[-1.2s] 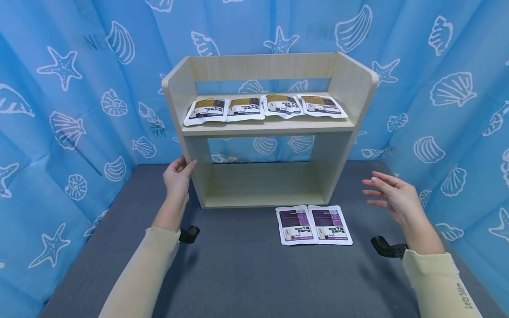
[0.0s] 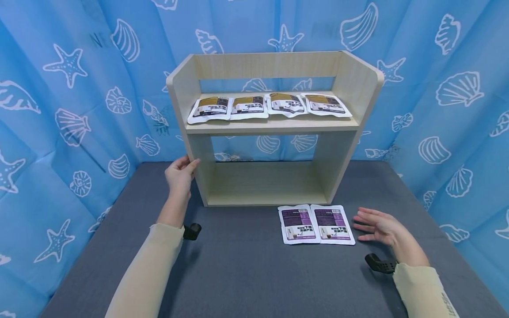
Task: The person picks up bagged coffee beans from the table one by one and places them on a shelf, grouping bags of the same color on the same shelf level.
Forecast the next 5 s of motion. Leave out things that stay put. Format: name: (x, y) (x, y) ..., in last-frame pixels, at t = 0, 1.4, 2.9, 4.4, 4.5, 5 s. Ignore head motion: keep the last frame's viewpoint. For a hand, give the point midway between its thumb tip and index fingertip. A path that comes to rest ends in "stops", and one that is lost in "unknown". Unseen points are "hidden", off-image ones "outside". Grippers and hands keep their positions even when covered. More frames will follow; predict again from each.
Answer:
purple and white coffee bag: (332, 224) (332, 223) (315, 215) (281, 195) (280, 196) (272, 192)
right hand: (364, 211) (351, 216) (333, 206) (301, 188) (299, 188) (290, 186)

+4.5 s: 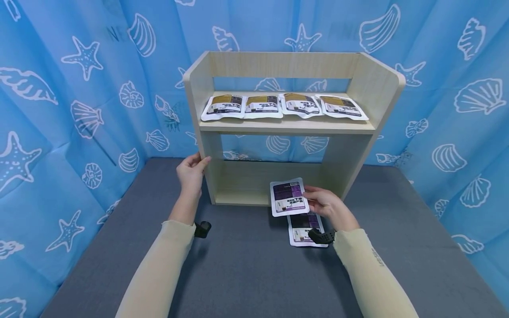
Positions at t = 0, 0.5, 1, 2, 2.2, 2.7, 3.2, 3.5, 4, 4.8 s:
purple and white coffee bag: (289, 197) (282, 193) (274, 191) (257, 184) (256, 184) (251, 185) stops
right hand: (308, 190) (300, 188) (292, 185) (274, 178) (272, 178) (268, 181) (268, 184) (274, 185) (283, 185) (304, 188)

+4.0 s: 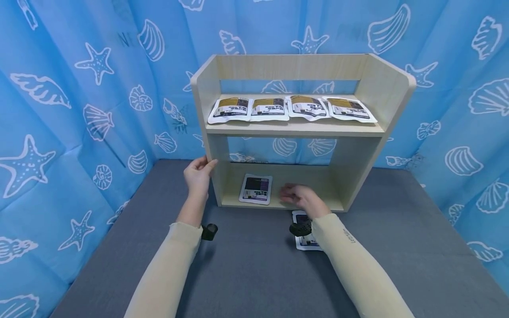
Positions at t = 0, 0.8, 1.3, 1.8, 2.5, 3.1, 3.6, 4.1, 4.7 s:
right hand: (289, 187) (311, 191) (321, 195) (331, 199) (339, 205) (346, 211) (346, 219) (339, 226) (333, 223)

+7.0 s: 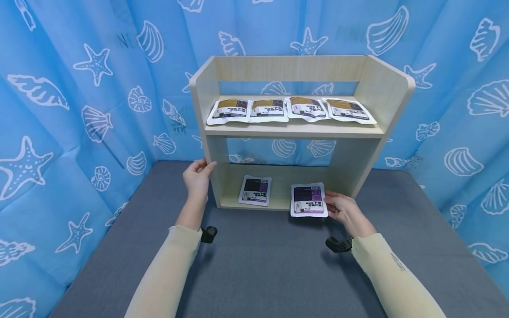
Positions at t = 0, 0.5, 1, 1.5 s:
purple and white coffee bag: (309, 200) (305, 197) (299, 193) (300, 192)
right hand: (331, 195) (326, 192) (321, 188) (321, 188)

